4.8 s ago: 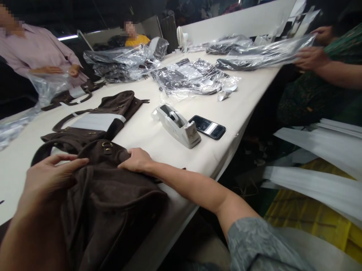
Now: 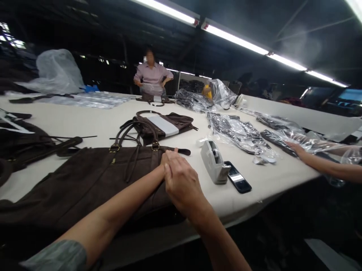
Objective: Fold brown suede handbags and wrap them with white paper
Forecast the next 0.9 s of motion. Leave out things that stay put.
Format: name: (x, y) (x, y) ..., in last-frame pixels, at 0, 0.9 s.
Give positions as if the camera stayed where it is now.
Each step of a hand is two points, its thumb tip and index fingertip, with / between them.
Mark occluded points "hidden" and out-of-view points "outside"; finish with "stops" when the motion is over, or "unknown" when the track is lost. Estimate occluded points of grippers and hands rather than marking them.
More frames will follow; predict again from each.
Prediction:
brown suede handbag: (96, 188) (110, 199)
left hand: (182, 159)/(179, 155) (54, 194)/(41, 187)
right hand: (166, 166)/(166, 152) (164, 184)/(173, 171)

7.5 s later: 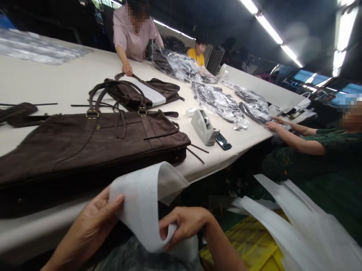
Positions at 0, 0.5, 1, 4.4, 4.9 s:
brown suede handbag: (93, 154) (93, 154) (93, 147) hidden (103, 141)
white wrapping paper strip: (144, 203) (186, 207) (170, 166) hidden hidden
left hand: (122, 195)/(135, 180) (160, 201)/(164, 189) (127, 160)/(141, 148) unknown
right hand: (172, 268)/(146, 237) (199, 186)/(192, 184) (189, 124)/(179, 125) unknown

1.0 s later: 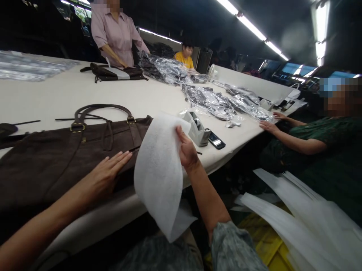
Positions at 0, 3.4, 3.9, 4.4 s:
brown suede handbag: (76, 162) hidden (85, 154) (86, 162)
white wrapping paper strip: (160, 173) hidden hidden (140, 202)

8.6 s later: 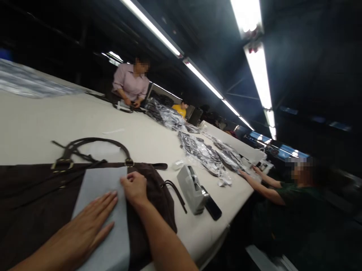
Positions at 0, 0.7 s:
white wrapping paper strip: (105, 215) (98, 200)
right hand: (119, 181)/(122, 179) (99, 148)/(103, 151)

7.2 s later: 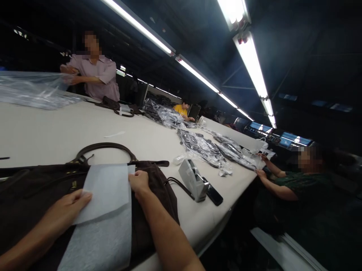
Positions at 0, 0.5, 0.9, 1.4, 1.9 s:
white wrapping paper strip: (105, 211) (101, 217) (101, 225) (101, 225) (104, 202)
right hand: (124, 178)/(127, 178) (121, 176)/(125, 178) (119, 175)/(118, 178) (124, 173)/(122, 172) (123, 168)/(121, 168)

